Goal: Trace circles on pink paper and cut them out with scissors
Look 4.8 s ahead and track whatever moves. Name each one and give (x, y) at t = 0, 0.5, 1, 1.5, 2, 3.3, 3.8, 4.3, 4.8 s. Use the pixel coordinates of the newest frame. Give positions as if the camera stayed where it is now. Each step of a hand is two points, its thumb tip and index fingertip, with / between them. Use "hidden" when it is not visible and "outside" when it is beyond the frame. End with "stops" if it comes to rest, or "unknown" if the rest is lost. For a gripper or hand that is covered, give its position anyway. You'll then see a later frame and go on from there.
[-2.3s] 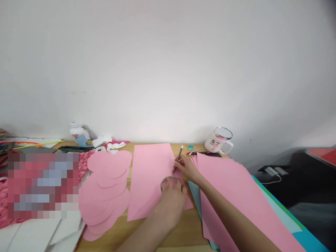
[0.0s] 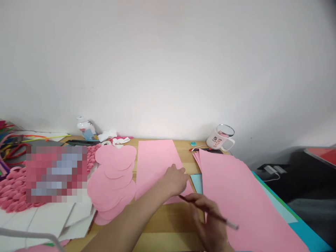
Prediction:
dark red pencil: (206, 210) (161, 167) (157, 171) (178, 155) (200, 186) (196, 176) (197, 180) (197, 183) (198, 187)
thin white tape ring: (175, 180) (175, 180) (175, 180) (175, 180) (175, 181) (151, 165) (144, 162) (145, 164) (144, 167)
pink paper sheet: (160, 168) (160, 168) (160, 168) (160, 168) (160, 168) (165, 170) (200, 176) (234, 183) (234, 183)
right hand: (192, 202)/(192, 203) (164, 172)/(159, 169) (160, 174)/(154, 173) (178, 159)/(176, 157) (194, 184)/(191, 183) (190, 172)/(192, 174) unknown

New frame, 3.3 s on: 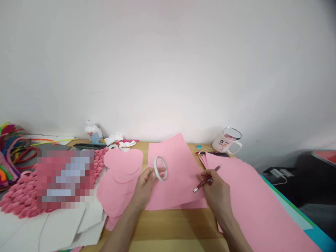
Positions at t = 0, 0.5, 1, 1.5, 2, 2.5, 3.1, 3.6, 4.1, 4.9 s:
dark red pencil: (207, 179) (208, 183) (208, 187) (209, 191) (212, 206) (208, 210) (168, 171) (167, 170) (174, 165) (154, 148)
thin white tape ring: (161, 169) (154, 166) (155, 168) (154, 170) (161, 170) (159, 168) (156, 166) stops
pink paper sheet: (174, 173) (206, 178) (243, 184) stops
pink paper sheet: (193, 204) (193, 204) (193, 204) (171, 173) (175, 190) (171, 196) (169, 193) stops
left hand: (157, 171)/(161, 172) (151, 167)/(155, 170) (152, 168)/(153, 165) (151, 168)/(153, 165) (162, 175)/(166, 175) (162, 175)/(164, 177) (155, 175)/(160, 175) (157, 175)/(161, 166) (156, 169)/(161, 164) (158, 172)/(160, 164)

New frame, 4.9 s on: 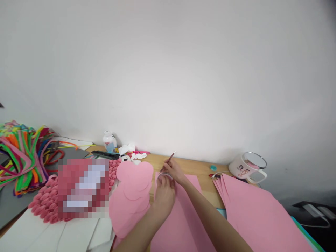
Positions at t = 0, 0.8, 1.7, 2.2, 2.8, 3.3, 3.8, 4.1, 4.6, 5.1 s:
dark red pencil: (166, 164) (165, 163) (191, 182) (184, 201) (160, 208) (153, 206) (170, 216) (170, 217) (149, 199) (152, 198)
right hand: (163, 163)/(164, 163) (162, 163)/(162, 162) (185, 180)/(185, 182) (178, 197)/(173, 196) (164, 204)/(156, 196) (159, 198)/(153, 193) (172, 212)/(165, 206) (173, 212)/(165, 206) (155, 193)/(150, 191) (156, 196)/(153, 192)

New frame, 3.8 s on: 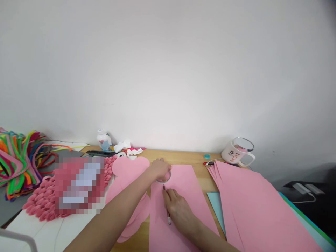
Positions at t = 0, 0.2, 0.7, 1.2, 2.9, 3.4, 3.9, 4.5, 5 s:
dark red pencil: (167, 204) (167, 205) (146, 191) (149, 190) (202, 220) (210, 166) (184, 156) (185, 154) (204, 164)
thin white tape ring: (163, 175) (163, 175) (163, 175) (163, 175) (182, 174) stops
left hand: (164, 182)/(170, 171) (164, 181)/(169, 171) (163, 182)/(169, 171) (163, 181)/(169, 171) (185, 180)/(188, 178) (184, 185)/(189, 176) (186, 186)/(188, 173) (185, 185)/(188, 176) (183, 181)/(189, 177)
right hand: (169, 200)/(162, 196) (170, 201)/(161, 195) (152, 185)/(147, 184) (152, 187)/(149, 184) (198, 220)/(194, 214) (203, 163)/(199, 164) (182, 156)/(182, 153) (184, 155)/(183, 153) (200, 164)/(203, 163)

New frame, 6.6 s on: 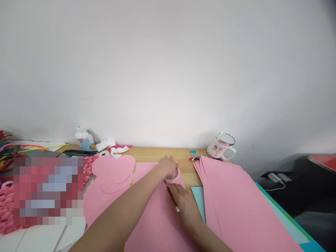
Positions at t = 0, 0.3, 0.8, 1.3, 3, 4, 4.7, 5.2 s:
dark red pencil: (176, 193) (168, 196) (182, 197) (160, 190) (170, 149) hidden (176, 157) (180, 158)
thin white tape ring: (171, 172) (171, 172) (171, 172) (171, 172) (171, 172) (173, 189) (168, 186) (168, 186)
pink paper sheet: (159, 201) (159, 201) (159, 201) (159, 201) (159, 201) hidden (156, 193) (156, 194)
left hand: (171, 178)/(177, 170) (171, 179)/(177, 169) (171, 179)/(177, 169) (171, 179)/(177, 170) (179, 185)/(178, 168) (171, 222)/(181, 195) (164, 217)/(176, 192) (164, 211)/(175, 190)

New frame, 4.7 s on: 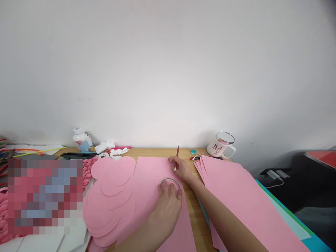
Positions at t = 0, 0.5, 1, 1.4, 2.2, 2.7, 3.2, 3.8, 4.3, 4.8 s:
dark red pencil: (176, 157) (180, 158) (177, 164) (173, 164) (193, 175) (204, 211) (198, 220) (167, 226) (209, 196) (160, 167)
left hand: (167, 219)/(178, 192) (166, 213)/(177, 190) (163, 214)/(177, 190) (164, 211)/(176, 189) (165, 206)/(178, 190) (169, 197)/(177, 193) (170, 197)/(178, 192) (171, 200)/(180, 190) (169, 198)/(178, 194) (171, 206)/(179, 189)
right hand: (176, 168)/(170, 164) (177, 158)/(171, 155) (172, 163)/(172, 171) (169, 165)/(170, 173) (188, 174)/(188, 183) (193, 205)/(191, 207) (191, 214)/(185, 211) (171, 218)/(160, 209) (197, 193)/(193, 190) (162, 171)/(157, 166)

